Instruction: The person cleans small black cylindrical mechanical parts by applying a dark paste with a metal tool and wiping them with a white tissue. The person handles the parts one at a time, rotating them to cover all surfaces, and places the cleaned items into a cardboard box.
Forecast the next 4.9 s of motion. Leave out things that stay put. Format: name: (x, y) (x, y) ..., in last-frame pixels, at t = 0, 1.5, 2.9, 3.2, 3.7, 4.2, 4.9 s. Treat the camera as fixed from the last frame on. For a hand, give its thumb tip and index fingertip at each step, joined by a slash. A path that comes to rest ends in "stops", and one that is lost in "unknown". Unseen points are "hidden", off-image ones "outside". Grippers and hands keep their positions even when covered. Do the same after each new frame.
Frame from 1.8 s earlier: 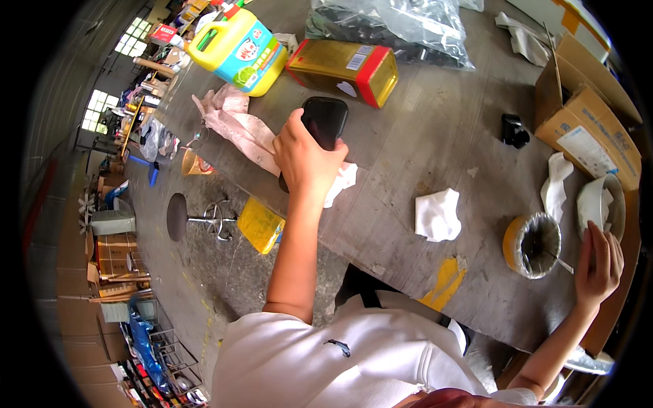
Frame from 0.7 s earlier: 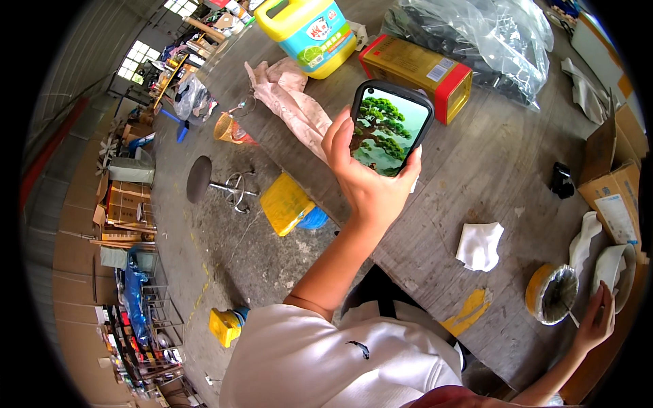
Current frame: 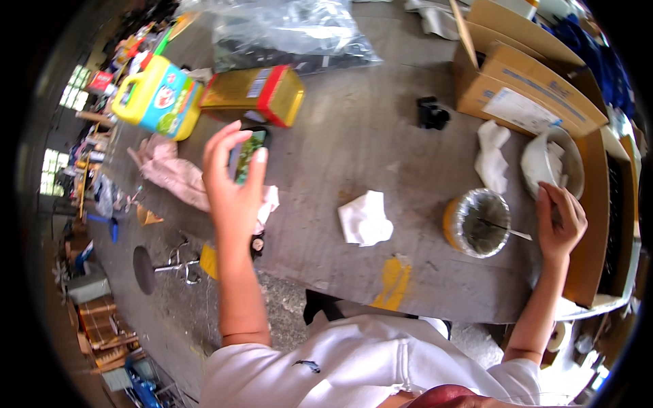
black smartphone: (248, 158) (247, 172) stops
clear plastic bag of black parts: (286, 33) (289, 14) (276, 29) (278, 28) (262, 31) (273, 19) (298, 22)
thin metal applicator tool: (512, 232) (512, 232) (510, 216) (513, 214) (506, 224) (506, 220) (508, 229)
left hand: (262, 155)/(246, 136) outside (259, 17)/(270, 8) (288, 11)/(289, 7) (276, 4)/(271, 8) (271, 2)/outside (368, 130)/(381, 119)
right hand: (546, 187)/(547, 185) (531, 207)/(538, 203) (516, 221)/(530, 221) (520, 219)/(535, 219) (518, 224)/(530, 224) (517, 225)/(529, 225) (517, 217)/(527, 220)

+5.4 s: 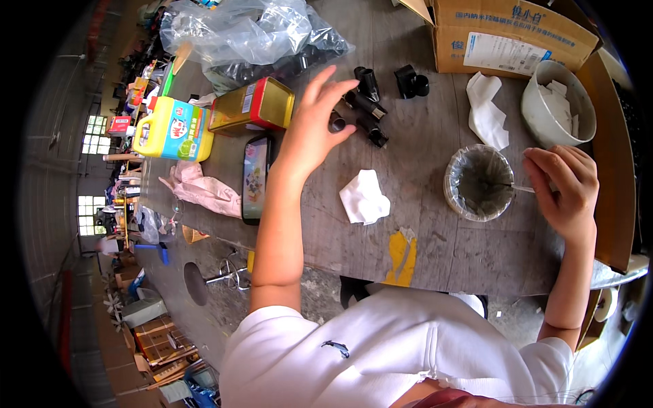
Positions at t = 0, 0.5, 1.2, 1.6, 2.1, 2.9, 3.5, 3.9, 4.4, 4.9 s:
thin metal applicator tool: (516, 188) (516, 186) (513, 166) (505, 168) (510, 150) (524, 162) (509, 164) (516, 160) stops
black cylindrical part with chrome end: (336, 122) (334, 118) (415, 77) (399, 83) (418, 97) (476, 151) (472, 159) (480, 157) (476, 154) (480, 164)
left hand: (349, 127)/(356, 87) (333, 126)/(327, 105) (409, 97)/(406, 65) (381, 89)/(405, 85) (408, 103)/(421, 98) (465, 151)/(472, 150) (476, 174)/(457, 159) (465, 150)/(472, 160) (444, 134)/(488, 164) (450, 140)/(492, 176)
right hand: (531, 159)/(537, 154) (521, 205)/(536, 180) (535, 168)/(540, 158) (525, 161)/(527, 171) (526, 156)/(525, 163) (536, 180)/(555, 173) (528, 179)/(539, 183) (530, 175)/(546, 179) (528, 173)/(539, 166) (530, 173)/(536, 161)

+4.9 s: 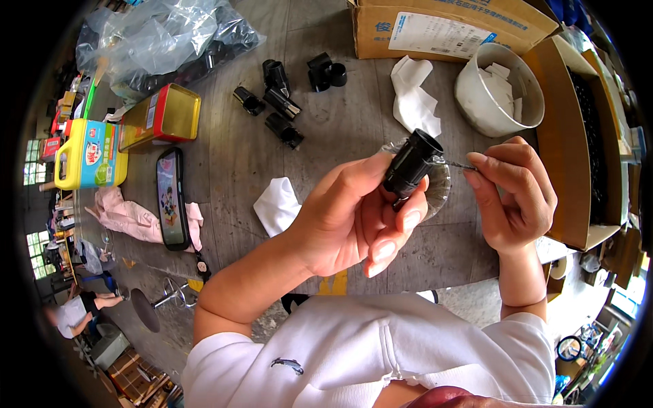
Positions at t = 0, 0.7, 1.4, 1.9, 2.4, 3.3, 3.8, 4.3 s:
thin metal applicator tool: (459, 165) (458, 164) (438, 163) (438, 167) (441, 164) (443, 170) (466, 169) (466, 169)
black cylindrical part with chrome end: (411, 165) (382, 143) (393, 155) (388, 159) (383, 157) (241, 66) (203, 71) (252, 81)
short black cylindrical cap: (338, 74) (338, 74) (338, 74) (338, 74) (338, 74) (338, 74) (338, 74) (365, 73)
left hand: (373, 140)/(427, 177) (375, 160)/(366, 139) (384, 178)/(385, 156) (374, 176)/(360, 152) (391, 185)/(366, 148) (231, 95)/(233, 67) (203, 88)/(201, 70) (251, 109)/(243, 66)
right hand: (472, 168)/(480, 157) (473, 179)/(483, 161) (462, 181)/(466, 169) (460, 182)/(464, 175) (466, 186)/(468, 179) (471, 174)/(467, 162) (360, 83)/(345, 61) (390, 90)/(405, 66)

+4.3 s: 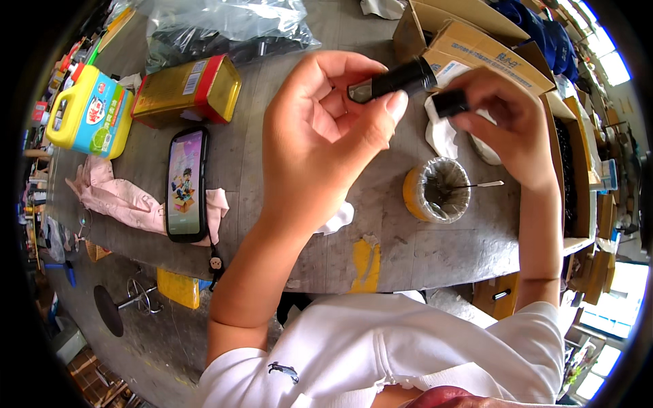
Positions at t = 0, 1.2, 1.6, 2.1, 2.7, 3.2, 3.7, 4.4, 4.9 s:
black cylindrical part with chrome end: (396, 81) (442, 168) (441, 174) (449, 180) (442, 175) (447, 180) (459, 161) (453, 165) (460, 168)
short black cylindrical cap: (450, 103) (478, 171) (483, 174) (487, 181) (476, 177) (483, 181) (487, 172) (479, 178) (486, 180)
left hand: (397, 101)/(380, 64) (449, 183)/(440, 150) (445, 191)/(442, 154) (449, 201)/(448, 163) (443, 195)/(442, 160) (443, 200)/(448, 161) (452, 172)/(435, 139) (450, 182)/(445, 175) (462, 171)/(452, 190)
right hand: (458, 118)/(470, 105) (463, 196)/(483, 154) (465, 205)/(483, 159) (474, 216)/(493, 169) (457, 201)/(479, 160) (461, 213)/(480, 163) (471, 184)/(493, 166) (453, 197)/(489, 162) (455, 195)/(483, 157)

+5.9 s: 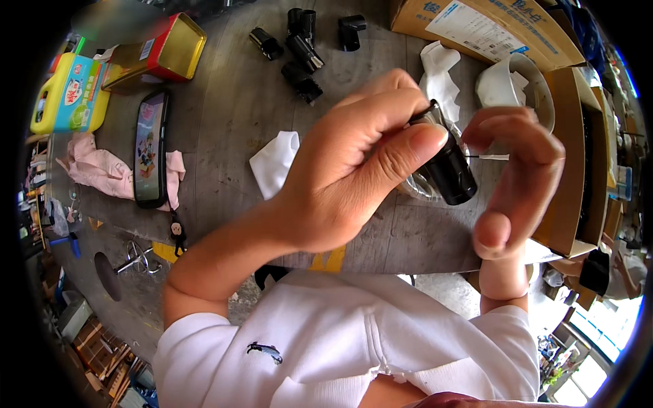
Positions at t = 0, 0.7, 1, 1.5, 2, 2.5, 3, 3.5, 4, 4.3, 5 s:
black cylindrical part with chrome end: (441, 151) (368, 240) (319, 242) (304, 250) (300, 239) (328, 252) (354, 281) (349, 260) (347, 266) (350, 289) (312, 242)
short black cylindrical cap: (457, 185) (368, 278) (320, 275) (299, 270) (300, 268) (332, 284) (345, 310) (344, 288) (345, 297) (338, 307) (316, 271)
left hand: (431, 135)/(421, 138) (373, 271)/(374, 220) (330, 336)/(300, 162) (326, 304)/(302, 196) (318, 293)/(289, 182) (343, 297)/(302, 247) (344, 317)/(330, 273) (345, 297)/(330, 254) (351, 309)/(331, 256) (349, 312)/(331, 275) (322, 296)/(294, 222)
right hand: (454, 263)/(481, 120) (357, 289)/(371, 189) (311, 297)/(308, 204) (295, 285)/(302, 202) (309, 312)/(289, 199) (361, 344)/(297, 204) (344, 355)/(333, 243) (345, 321)/(349, 223) (365, 341)/(358, 231) (363, 343)/(357, 238) (332, 319)/(324, 221)

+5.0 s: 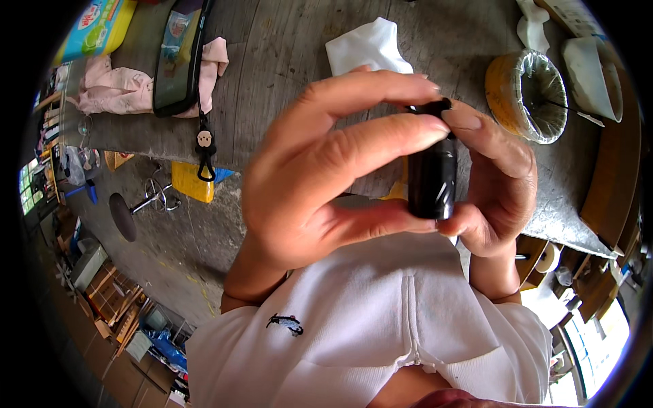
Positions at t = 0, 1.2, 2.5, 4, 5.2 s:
black cylindrical part with chrome end: (433, 153) (457, 209) (443, 183) (443, 198) (330, 135)
short black cylindrical cap: (432, 197) (447, 248) (448, 214) (485, 195) (360, 121)
folded white tissue: (367, 49) (367, 49) (367, 49) (367, 49) (417, 90)
left hand: (420, 236)/(422, 116) (437, 273)/(462, 139) (439, 249)/(456, 96) (424, 189)/(419, 162) (324, 158)/(305, 136)
right hand: (431, 269)/(461, 125) (424, 288)/(462, 182) (452, 249)/(462, 152) (482, 226)/(491, 158) (444, 112)/(452, 97)

